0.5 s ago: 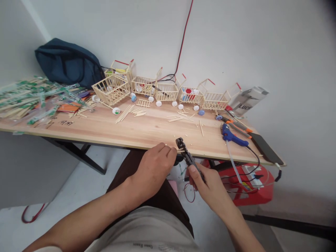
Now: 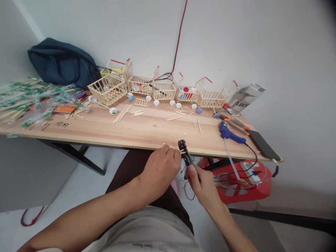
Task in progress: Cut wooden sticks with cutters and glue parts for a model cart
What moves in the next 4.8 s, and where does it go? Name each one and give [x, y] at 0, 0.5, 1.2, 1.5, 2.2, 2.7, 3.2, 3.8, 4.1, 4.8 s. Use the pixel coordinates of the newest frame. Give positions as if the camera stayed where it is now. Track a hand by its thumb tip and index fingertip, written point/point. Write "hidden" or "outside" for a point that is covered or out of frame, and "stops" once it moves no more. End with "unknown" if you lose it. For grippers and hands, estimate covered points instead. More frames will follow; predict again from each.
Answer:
black cutters: [187, 157] [198, 160] [201, 144] [200, 143] [198, 150] [195, 150] [199, 148] [193, 150] stops
left hand: [170, 160]/[174, 162] [180, 155]/[179, 161] [186, 160]/[182, 167] [181, 157]/[181, 160] [181, 159]/[179, 162] [179, 161]/[178, 167] [183, 159]/[180, 164] [182, 159]/[179, 164] [181, 160]/[179, 166] [179, 161]/[179, 167]
right hand: [189, 167]/[190, 181] [199, 163]/[188, 174] [187, 152]/[185, 153] [185, 150]/[182, 149] [182, 155]/[181, 157] [180, 158]/[181, 161] [184, 154]/[182, 159] [181, 154]/[180, 158] stops

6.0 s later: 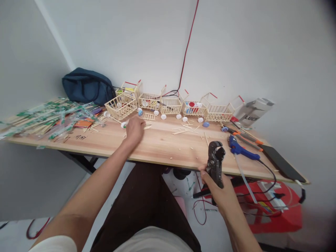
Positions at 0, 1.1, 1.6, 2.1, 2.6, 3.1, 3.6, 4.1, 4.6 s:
black cutters: [215, 163] [205, 167] [214, 161] [211, 159] [209, 157] [211, 161] [211, 161] [197, 179] [196, 179]
thin wooden sticks: hidden hidden [196, 166] [193, 173] [192, 172] [193, 170] [187, 166] [184, 164] [184, 167]
left hand: [144, 124]/[146, 127] [173, 126]/[174, 127] [197, 170]/[192, 175] [193, 186]/[192, 184] [190, 179]/[190, 186] [195, 177]/[192, 184] [189, 174]/[186, 180] [177, 169]/[180, 175] [173, 173]/[179, 174]
right hand: [201, 169]/[201, 170] [196, 173]/[193, 175] [198, 163]/[196, 163] [196, 162]/[195, 169] [194, 164]/[194, 169] [195, 164]/[194, 166] [201, 165]/[195, 166] [201, 191]/[192, 190] [199, 189]/[192, 198]

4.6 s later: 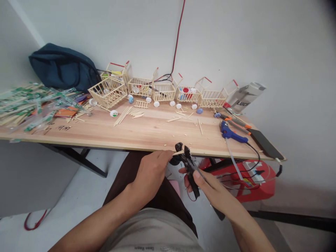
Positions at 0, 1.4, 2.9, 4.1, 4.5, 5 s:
black cutters: [188, 163] [174, 114] [191, 96] [194, 98] [173, 94] [176, 99]
thin wooden sticks: [177, 153] [167, 110] hidden hidden hidden hidden
thin wooden stick pieces: hidden hidden hidden [174, 104] [164, 104] [168, 108]
left hand: [166, 159]/[173, 160] [158, 115]/[161, 117] [144, 103]/[143, 108] [174, 106]/[171, 107] [166, 103]/[166, 108] [169, 109]/[169, 112]
right hand: [191, 172]/[185, 181] [173, 116]/[176, 130] [195, 95]/[182, 102] [190, 95]/[183, 102] [164, 101]/[167, 107] [168, 103]/[170, 110]

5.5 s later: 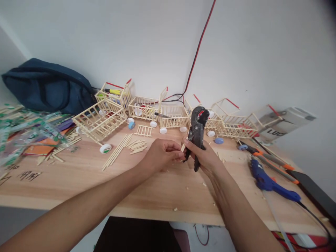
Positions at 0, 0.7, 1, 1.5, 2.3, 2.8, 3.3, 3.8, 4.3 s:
black cutters: [196, 132] [194, 132] [200, 131] [200, 131] [196, 131] [185, 136] [184, 136] stops
thin wooden stick pieces: [183, 147] [181, 143] [182, 142] [183, 146] [177, 138] [173, 130] stops
left hand: [185, 155]/[185, 156] [185, 151]/[182, 155] [184, 149]/[182, 154] [185, 146]/[182, 155] [180, 141]/[179, 145] [172, 132]/[174, 135] [170, 133]/[171, 137] [169, 136]/[172, 133] [170, 138]/[173, 135]
right hand: [183, 140]/[184, 149] [183, 142]/[181, 140] [187, 140]/[185, 135] [187, 141]/[187, 139] [185, 140]/[181, 139] [184, 145]/[178, 150] [182, 146]/[179, 152] [181, 146]/[185, 157] [181, 148]/[189, 157]

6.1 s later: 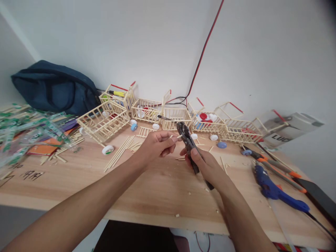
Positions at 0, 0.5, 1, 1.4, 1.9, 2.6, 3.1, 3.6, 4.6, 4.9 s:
left hand: [180, 138]/[179, 145] [179, 134]/[179, 142] [177, 136]/[174, 146] [177, 139]/[172, 150] [177, 138]/[175, 148] [180, 135]/[179, 145] [179, 138]/[179, 147] [181, 138]/[180, 147] [178, 139]/[177, 144] [177, 140]/[176, 146]
right hand: [190, 149]/[181, 156] [186, 150]/[179, 157] [184, 151]/[180, 161] [184, 154]/[185, 167] [184, 153]/[184, 162] [188, 151]/[180, 157] [185, 153]/[184, 163] [185, 155]/[190, 164] [187, 152]/[183, 160] [186, 152]/[183, 161]

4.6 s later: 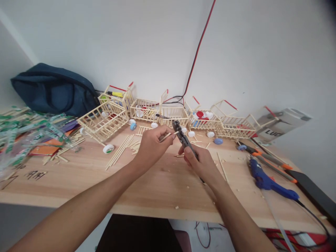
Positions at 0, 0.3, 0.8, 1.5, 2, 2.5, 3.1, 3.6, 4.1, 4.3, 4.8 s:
black cutters: [183, 139] [183, 139] [183, 140] [199, 137] [193, 137] [190, 141] [185, 142] [186, 142] [191, 142] [189, 143] [213, 134]
thin wooden stick pieces: [169, 137] [169, 138] [169, 138] [181, 153] [178, 157] [175, 151] [175, 149] [176, 147] [179, 146] [178, 147] [149, 130]
left hand: [175, 135]/[175, 141] [175, 137]/[174, 143] [174, 138]/[173, 144] [189, 147]/[187, 157] [184, 156]/[188, 145] [184, 150]/[185, 141] [183, 148]/[184, 144] [184, 146]/[177, 136] [184, 145]/[182, 138] [184, 147]/[178, 140] [141, 137]/[144, 137]
right hand: [184, 148]/[181, 156] [183, 148]/[181, 157] [181, 150]/[187, 160] [186, 146]/[188, 149] [182, 148]/[184, 150] [178, 156]/[178, 142] [174, 156]/[177, 140] [175, 155]/[176, 138] [178, 154]/[181, 138] [179, 153]/[181, 137] [203, 139]/[200, 132]

